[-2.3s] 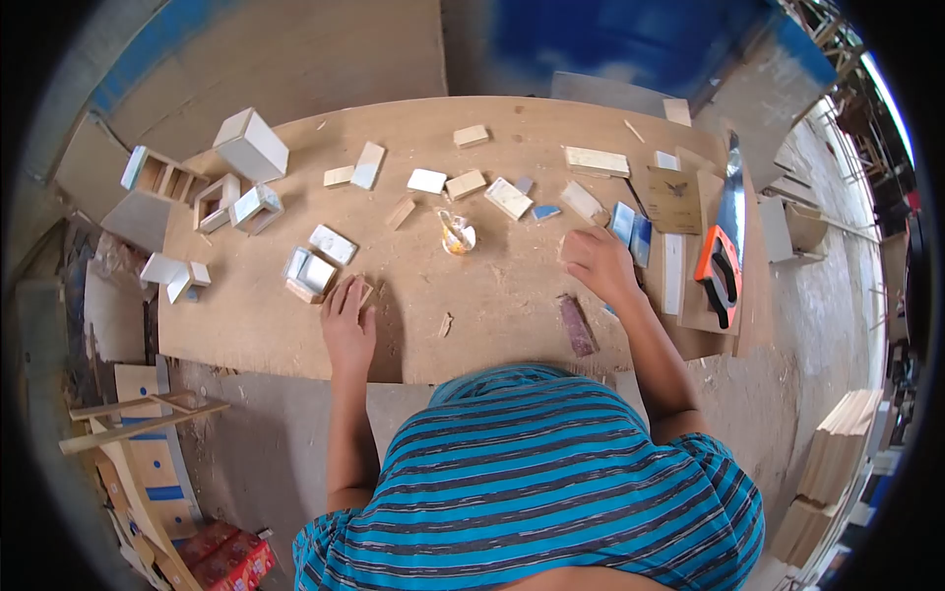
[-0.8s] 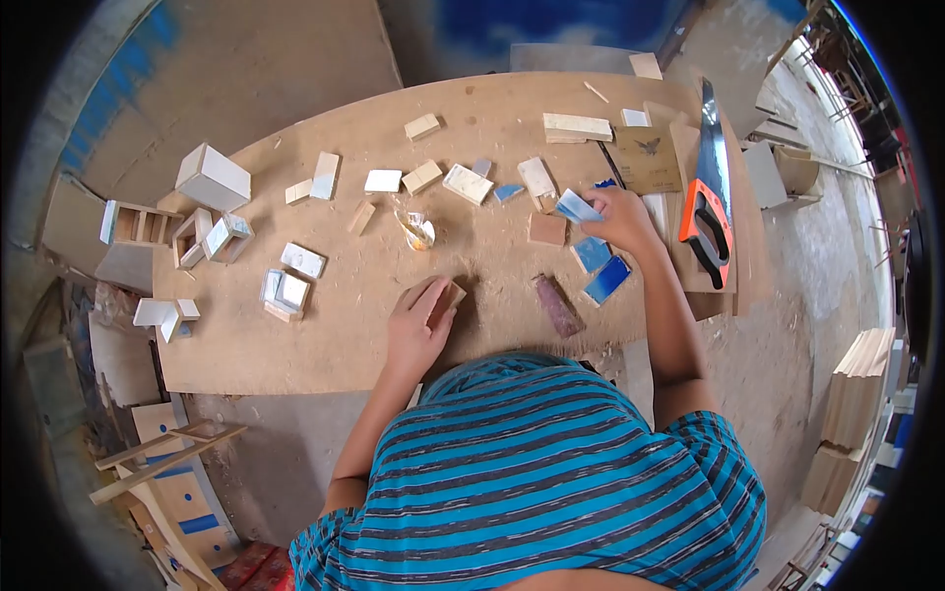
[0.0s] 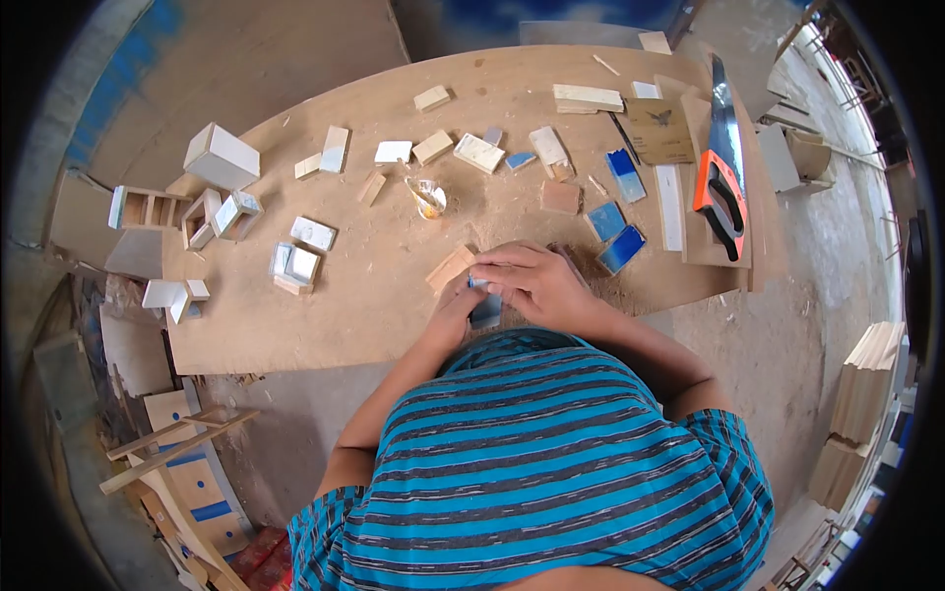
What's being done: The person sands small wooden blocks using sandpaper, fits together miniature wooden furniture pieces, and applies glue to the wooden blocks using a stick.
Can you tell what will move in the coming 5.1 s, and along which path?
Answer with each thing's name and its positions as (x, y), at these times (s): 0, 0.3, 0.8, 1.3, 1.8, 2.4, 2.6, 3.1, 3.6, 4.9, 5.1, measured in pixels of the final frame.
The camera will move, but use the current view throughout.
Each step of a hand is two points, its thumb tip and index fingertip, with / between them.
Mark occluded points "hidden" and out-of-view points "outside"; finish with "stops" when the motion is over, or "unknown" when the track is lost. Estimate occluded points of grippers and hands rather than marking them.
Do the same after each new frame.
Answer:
long pale wooden block: (588, 99) (588, 99) (588, 99) (571, 98) (561, 184) (504, 249) (503, 255) (480, 270) (459, 243) (480, 269) (490, 269)
white block with blue end: (484, 300) (422, 301) (425, 293) (414, 321) (447, 294) (453, 288) (452, 296) (453, 313) (453, 314) (378, 289) (378, 289)
light blue square block: (605, 222) (604, 222) (555, 211) stops
left hand: (479, 277)/(497, 275) (399, 277)/(431, 282) (396, 277)/(436, 266) (386, 303)/(422, 288) (418, 270)/(461, 260) (448, 274)/(461, 249) (449, 281)/(457, 251) (410, 264)/(458, 256) (413, 261)/(463, 269) (502, 294)/(504, 276) (504, 281)/(505, 267)
right hand: (495, 284)/(487, 271) (591, 229)/(597, 217) (594, 181)/(594, 162) (589, 114)/(578, 90) (573, 168)/(564, 180) (523, 233)/(509, 239) (519, 242)/(505, 248) (507, 246)/(485, 257) (475, 243)/(463, 209) (514, 265)/(516, 255) (514, 241)/(518, 236)

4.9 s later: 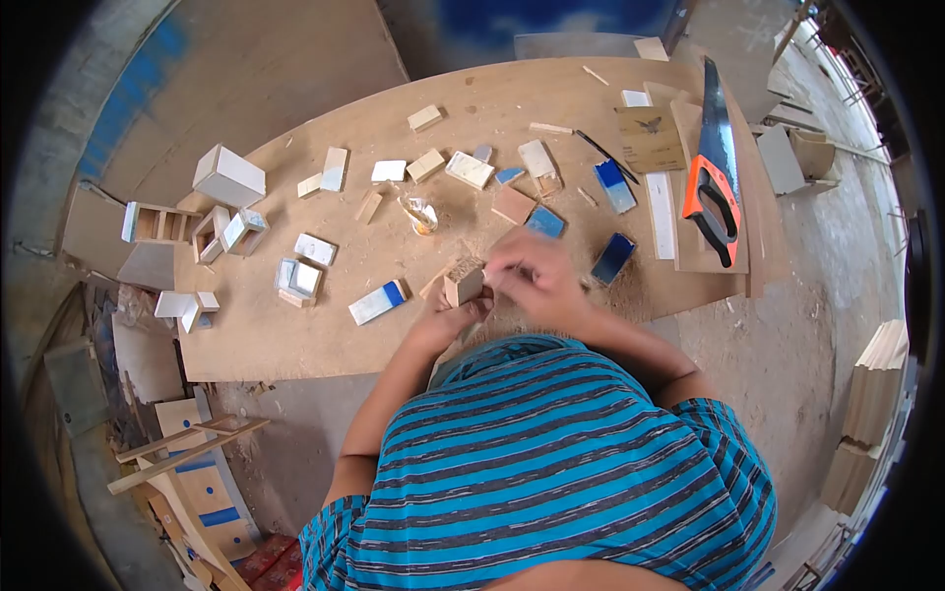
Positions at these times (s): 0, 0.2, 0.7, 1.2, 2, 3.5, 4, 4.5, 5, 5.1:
long pale wooden block: (464, 282) (473, 283) (451, 280) (445, 274) (406, 314) (600, 299) (580, 252) stops
reddish-brown sandpaper: hidden hidden (543, 280) (451, 288) (472, 244) (551, 278) (528, 323) (540, 363) (527, 346) (521, 329)
left hand: (485, 307)/(487, 289) (488, 293)/(487, 280) (474, 289)/(466, 287) (478, 286)/(471, 271) (431, 335)/(417, 331) (542, 292)/(542, 265) (541, 327)/(523, 301) (527, 369)/(518, 359) (516, 367)/(500, 340) (513, 354)/(489, 323)
right hand: (489, 278)/(490, 269) (492, 256)/(497, 251) (538, 299)/(544, 258) (473, 295)/(443, 272) (496, 265)/(465, 249) (609, 304)/(618, 284) (542, 340)/(530, 296) (540, 375)/(525, 339) (542, 339)/(541, 316) (538, 324)/(548, 297)

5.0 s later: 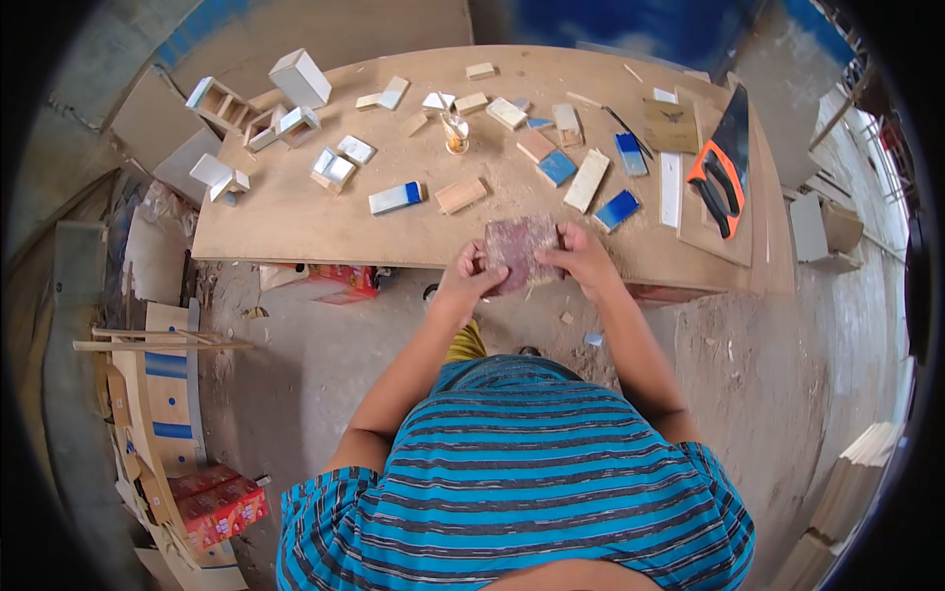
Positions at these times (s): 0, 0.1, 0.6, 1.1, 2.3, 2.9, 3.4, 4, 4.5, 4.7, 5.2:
long pale wooden block: (586, 180) (586, 180) (586, 180) (595, 151) (549, 188) (555, 210) (555, 198) (556, 192) (533, 226) (555, 186) (541, 226)
reddish-brown sandpaper: (521, 251) (520, 240) (531, 235) (549, 225) (538, 234) (535, 227) (536, 234) (539, 235) (527, 208) (539, 228) (536, 205)
left hand: (506, 269)/(498, 244) (506, 264)/(491, 234) (508, 265)/(526, 230) (537, 256)/(541, 218) (537, 258)/(522, 201) stops
right hand: (537, 254)/(541, 238) (536, 245)/(551, 226) (534, 239)/(550, 204) (570, 178)/(615, 151) (539, 209)/(548, 186) (533, 233)/(539, 206) (534, 230)/(542, 202) (541, 215)/(553, 191) (522, 246)/(531, 207) (536, 211)/(556, 182) (530, 238)/(542, 206)

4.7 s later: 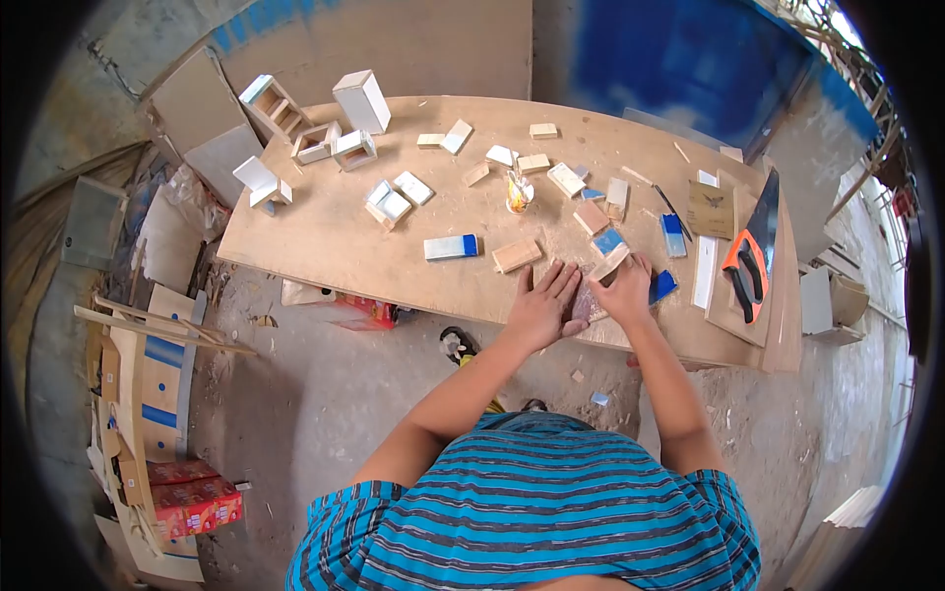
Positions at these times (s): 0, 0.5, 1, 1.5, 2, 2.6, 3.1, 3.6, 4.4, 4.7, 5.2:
long pale wooden block: (610, 263) (592, 300) (609, 269) (588, 299) (606, 270) (603, 276) (586, 298) (606, 273) (597, 281) (601, 276) (630, 256)
reddish-brown sandpaper: (588, 300) (588, 277) (586, 303) (588, 277) (585, 304) (582, 308) (585, 276) (585, 306) (581, 308) (581, 308) (591, 296)
right hand: (586, 283)/(608, 257) (578, 308)/(594, 279) (586, 286)/(605, 263) (572, 313)/(586, 276) (588, 287)/(606, 263) (584, 294)/(601, 267) (568, 316)/(584, 289) (587, 290)/(604, 264) (583, 297)/(598, 272) (581, 302)/(593, 272) (631, 248)/(616, 254)

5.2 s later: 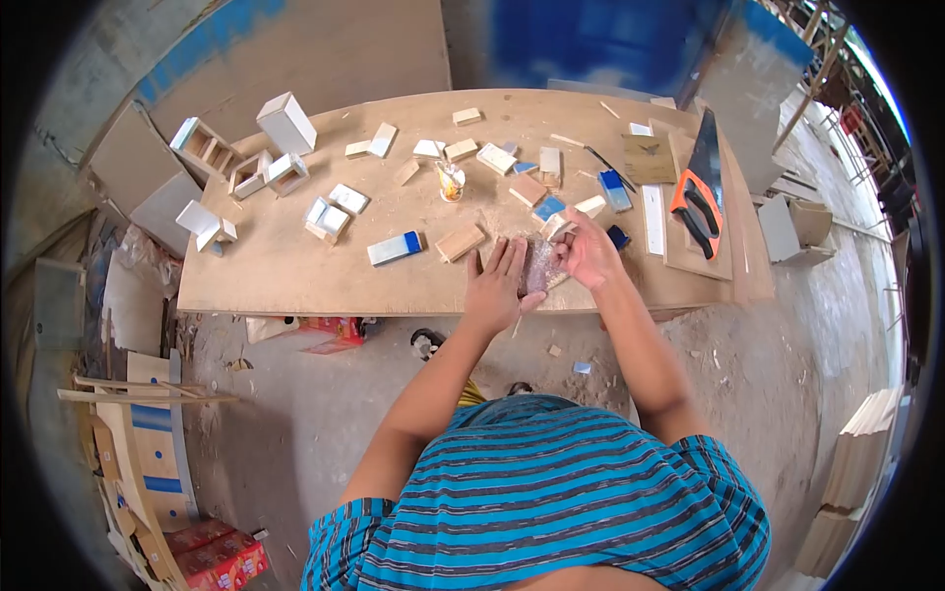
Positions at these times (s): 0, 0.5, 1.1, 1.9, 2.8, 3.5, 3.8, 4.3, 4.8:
long pale wooden block: (571, 217) (581, 246) (563, 271) (572, 223) (583, 236) (583, 236) (583, 236) (558, 229) (567, 232)
reddish-brown sandpaper: (542, 266) (533, 269) (509, 257) (535, 266) (537, 299) (529, 311) (526, 285) (527, 277) (544, 266)
left hand: (543, 295)/(519, 242) (535, 286)/(515, 237) (525, 268)/(530, 255) (521, 266)/(506, 250) (517, 301)/(503, 301) (504, 317)/(499, 308) (499, 315)/(480, 263) (511, 314)/(513, 260) (539, 289)/(522, 235)
right hand: (571, 209)/(557, 219) (578, 245)/(564, 239) (549, 301)/(544, 237) (579, 230)/(586, 191) (539, 319)/(538, 281) (553, 301)/(543, 288) (540, 274)/(542, 256) (550, 235)/(555, 223) (577, 245)/(588, 227)

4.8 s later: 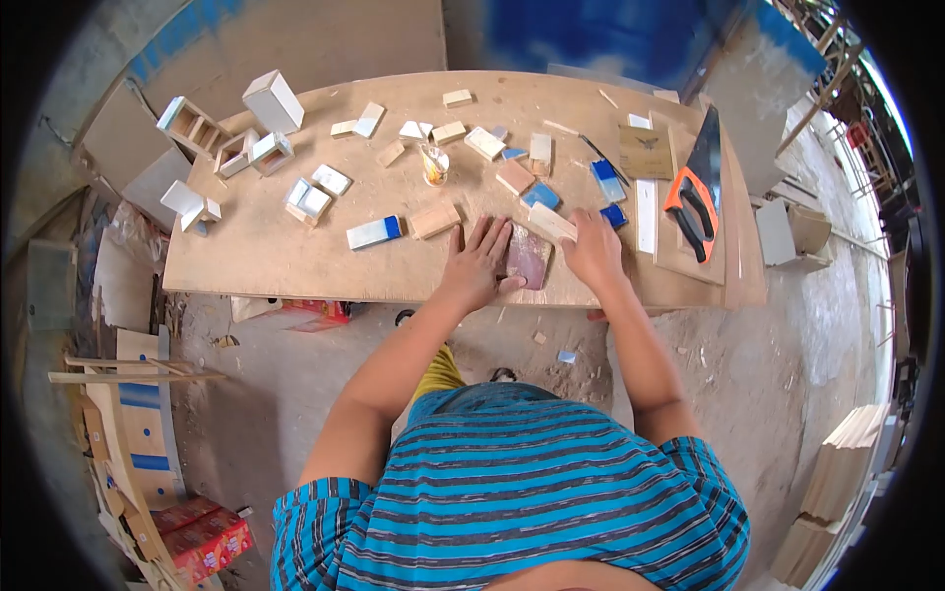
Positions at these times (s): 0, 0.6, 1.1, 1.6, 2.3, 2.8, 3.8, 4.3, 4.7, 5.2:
long pale wooden block: (552, 225) (523, 250) (517, 223) (512, 205) (522, 245) (525, 236) (532, 236) (521, 249) (517, 228) (519, 241)
reddish-brown sandpaper: (527, 259) (516, 262) (515, 254) (510, 252) (513, 260) (515, 257) (514, 257) (513, 257) (511, 257) (509, 265)
right hand: (563, 238)/(575, 221) (537, 273)/(538, 224) (525, 246)/(530, 198) (518, 235)/(525, 189) (528, 276)/(534, 226) (534, 264)/(536, 212) (535, 259)/(560, 240) (531, 274)/(542, 256) (523, 254)/(537, 232) (530, 260)/(538, 243)

